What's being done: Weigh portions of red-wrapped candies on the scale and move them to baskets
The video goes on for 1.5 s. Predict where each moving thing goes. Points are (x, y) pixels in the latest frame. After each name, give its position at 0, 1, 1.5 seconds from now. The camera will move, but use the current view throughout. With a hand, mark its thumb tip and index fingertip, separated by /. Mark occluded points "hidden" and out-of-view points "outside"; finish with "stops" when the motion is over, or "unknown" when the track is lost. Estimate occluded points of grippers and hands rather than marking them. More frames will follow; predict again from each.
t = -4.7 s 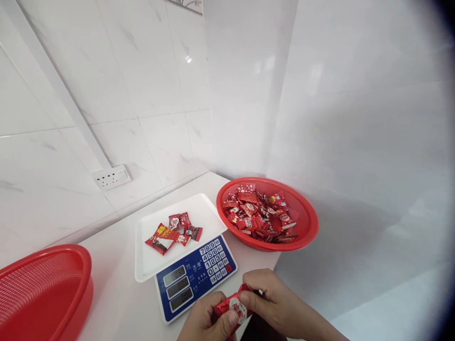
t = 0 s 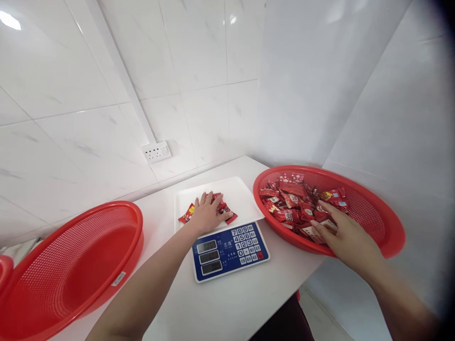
left hand: (231, 213)/(223, 196) (205, 221)/(201, 200) (209, 213)/(201, 199)

